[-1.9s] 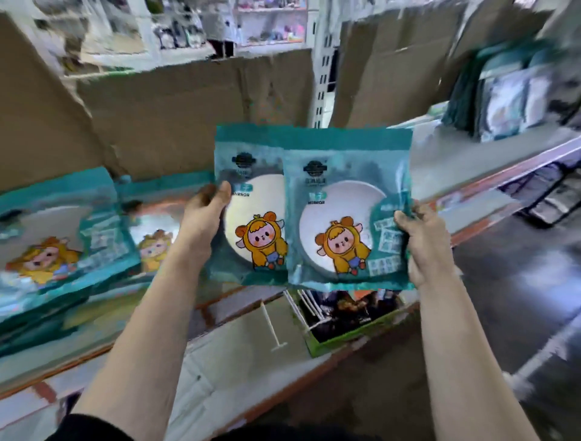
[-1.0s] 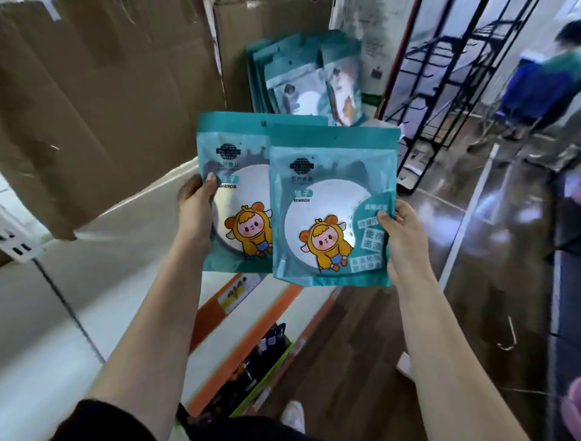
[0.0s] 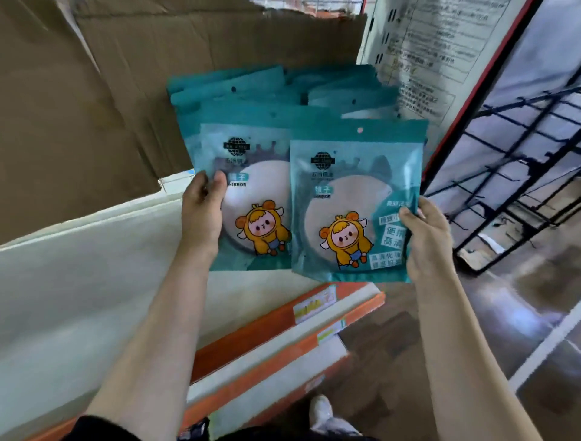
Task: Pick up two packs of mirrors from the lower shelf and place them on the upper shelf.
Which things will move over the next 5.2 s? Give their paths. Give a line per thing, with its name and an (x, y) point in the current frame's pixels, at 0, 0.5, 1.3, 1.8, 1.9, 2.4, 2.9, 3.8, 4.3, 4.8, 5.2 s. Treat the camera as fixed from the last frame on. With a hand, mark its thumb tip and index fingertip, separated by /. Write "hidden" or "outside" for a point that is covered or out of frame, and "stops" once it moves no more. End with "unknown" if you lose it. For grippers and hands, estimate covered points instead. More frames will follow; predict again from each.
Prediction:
teal pack with gray mirror: (259, 189) (263, 168) (254, 197) (244, 182) (248, 181) (265, 184) (276, 168) stops
teal pack with gray mirror: (356, 200) (373, 142) (364, 148) (362, 145) (364, 141) (372, 143) (379, 143) hidden hidden hidden hidden
left hand: (222, 174)/(230, 182) (252, 157)/(258, 169) (313, 225)/(287, 208) (299, 214)/(278, 195) (301, 212)/(279, 193) (317, 223)/(295, 200) (284, 245)/(252, 215) outside unknown
right hand: (398, 212)/(398, 201) (400, 150)/(401, 138) (368, 169)/(394, 126) (366, 167)/(390, 134) (364, 166)/(386, 135) (344, 196)/(369, 153) (312, 212)/(331, 165) outside outside unknown

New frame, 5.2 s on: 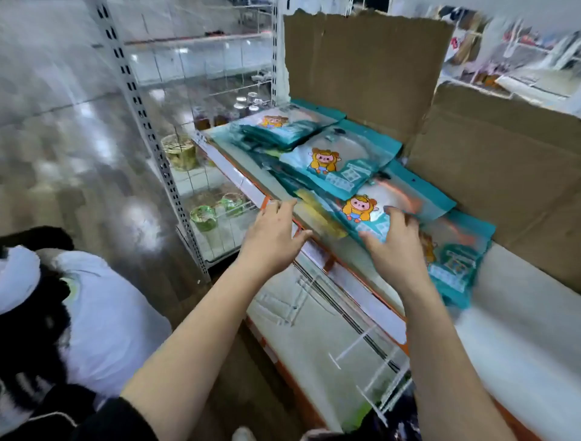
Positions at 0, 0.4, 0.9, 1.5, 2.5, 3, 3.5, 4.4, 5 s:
teal pack with orange mirror: (290, 123) (290, 123) (290, 123) (291, 127) (303, 122) (340, 113) (453, 186) outside hidden
teal pack with gray-blue mirror: (340, 159) (340, 159) (340, 159) (332, 165) (346, 164) (398, 170) (548, 300) hidden hidden
left hand: (309, 226)/(293, 197) (275, 195)/(270, 178) (281, 140)/(277, 131) (292, 111)/(275, 109) (291, 84)/(284, 99) (329, 87)/(320, 96) (446, 149)/(429, 161) outside unknown
right hand: (359, 230)/(383, 208) (329, 195)/(353, 181) (325, 162)/(351, 149) (330, 164)/(371, 150) (356, 154)/(364, 157) (406, 182)/(410, 172) (568, 324)/outside unknown

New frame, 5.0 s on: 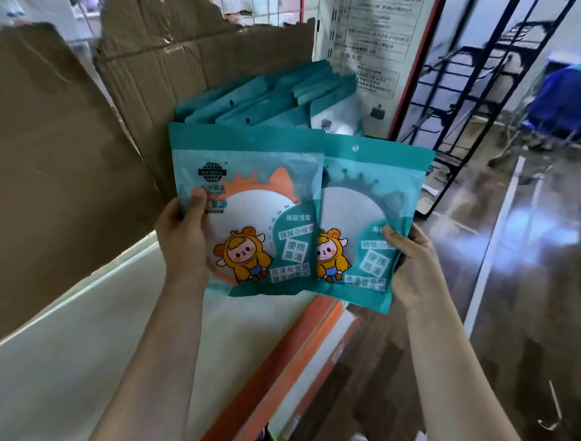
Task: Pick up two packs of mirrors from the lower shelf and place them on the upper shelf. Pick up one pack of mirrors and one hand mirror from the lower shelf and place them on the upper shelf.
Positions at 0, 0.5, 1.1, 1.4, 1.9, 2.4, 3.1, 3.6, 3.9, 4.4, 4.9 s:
teal pack with orange mirror: (250, 209) (264, 175) (274, 180) (276, 176) (278, 178) (282, 181) (303, 168) stops
teal pack with gray-blue mirror: (363, 221) (358, 157) (348, 136) (344, 135) (349, 138) (352, 141) hidden hidden hidden hidden hidden
left hand: (204, 187)/(208, 189) (241, 155)/(244, 155) (269, 168)/(263, 183) (275, 162)/(253, 182) (313, 166)/(260, 175) (314, 186)/(263, 179) (230, 329)/(140, 348) outside unknown
right hand: (389, 234)/(380, 219) (374, 158)/(375, 147) (367, 131)/(367, 121) (358, 124)/(365, 104) (354, 146)/(373, 107) (354, 156)/(369, 122) (258, 267)/(242, 231) outside outside unknown

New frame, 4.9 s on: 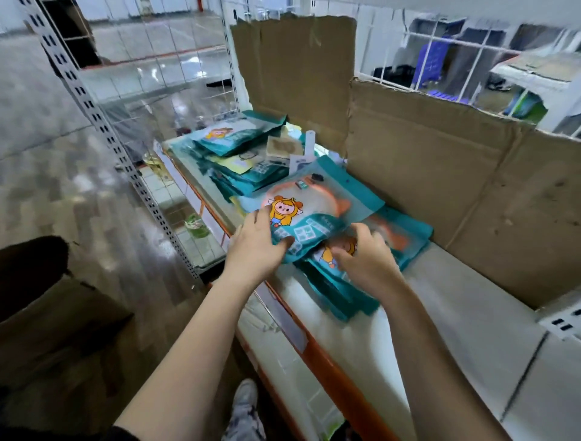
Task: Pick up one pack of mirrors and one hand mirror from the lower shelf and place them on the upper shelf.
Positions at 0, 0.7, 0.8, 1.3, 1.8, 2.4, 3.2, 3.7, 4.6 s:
teal pack with orange mirror: (313, 207) (312, 206) (310, 207) (313, 200) (333, 204) (361, 214) outside hidden hidden
white-handled hand mirror with label: (303, 159) (303, 159) (303, 159) (316, 145) (306, 132) (316, 148) outside outside outside
left hand: (293, 233)/(269, 202) (297, 154)/(287, 147) (293, 142)/(282, 141) (316, 154)/(311, 138) (307, 125)/(302, 126) (323, 128)/(315, 136) outside outside outside
right hand: (333, 242)/(347, 222) (314, 209)/(342, 210) (310, 206)/(350, 201) (327, 203)/(345, 203) (368, 207)/(367, 207) (403, 228)/(394, 226) outside unknown

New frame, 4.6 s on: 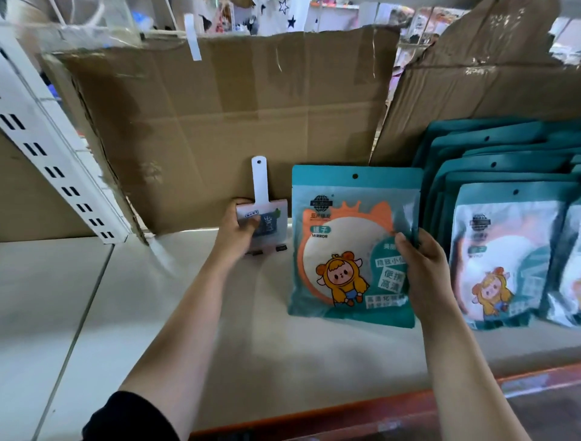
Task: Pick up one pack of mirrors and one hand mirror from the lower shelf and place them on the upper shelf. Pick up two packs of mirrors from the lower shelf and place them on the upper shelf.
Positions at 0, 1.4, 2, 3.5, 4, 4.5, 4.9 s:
teal pack with orange mirror: (354, 246) (401, 267) outside outside hidden hidden hidden
white-handled hand mirror with label: (263, 216) (297, 217) (297, 217) (297, 217) (297, 217) hidden hidden
left hand: (256, 215)/(253, 205) (358, 270)/(364, 241) (529, 267)/(515, 248) (463, 287)/(418, 253) (232, 422)/(162, 403) outside outside
right hand: (396, 236)/(393, 240) (435, 250)/(436, 245) outside (503, 288)/(504, 245) (299, 392)/(291, 332) outside outside

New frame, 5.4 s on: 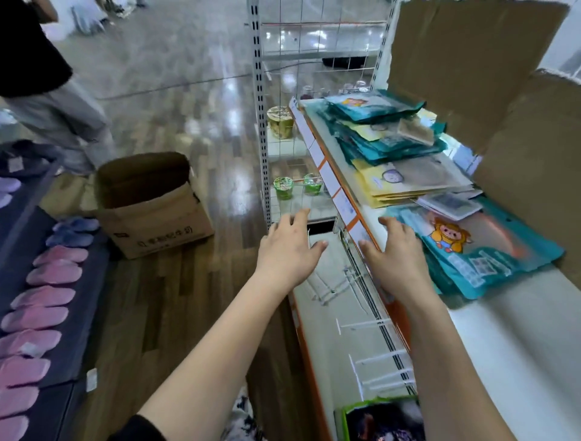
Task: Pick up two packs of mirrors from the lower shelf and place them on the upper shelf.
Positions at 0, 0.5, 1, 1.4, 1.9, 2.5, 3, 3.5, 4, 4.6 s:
teal pack with gray mirror: (372, 105) (372, 105) (372, 105) (372, 105) (371, 123) (376, 130) (369, 129) (374, 120) (368, 110) (351, 203)
teal pack with yellow mirror: hidden hidden (344, 115) (344, 115) (344, 115) (344, 115) (351, 126) (358, 113) (360, 111) (388, 181)
left hand: (326, 236)/(306, 203) (291, 159)/(285, 132) (297, 128)/(295, 109) (318, 99)/(315, 83) (341, 90)/(344, 83) (367, 82)/(365, 93) (358, 80)/(358, 90) (349, 77)/(353, 74) (342, 63)/(343, 62) (370, 112)/(379, 132)
right hand: (363, 238)/(381, 217) (323, 166)/(345, 155) (326, 125)/(346, 118) (349, 107)/(365, 103) (367, 102)/(381, 105) (374, 96)/(384, 109) (370, 104)/(379, 110) (376, 96)/(383, 94) (362, 92)/(368, 91) (334, 216)/(338, 206)

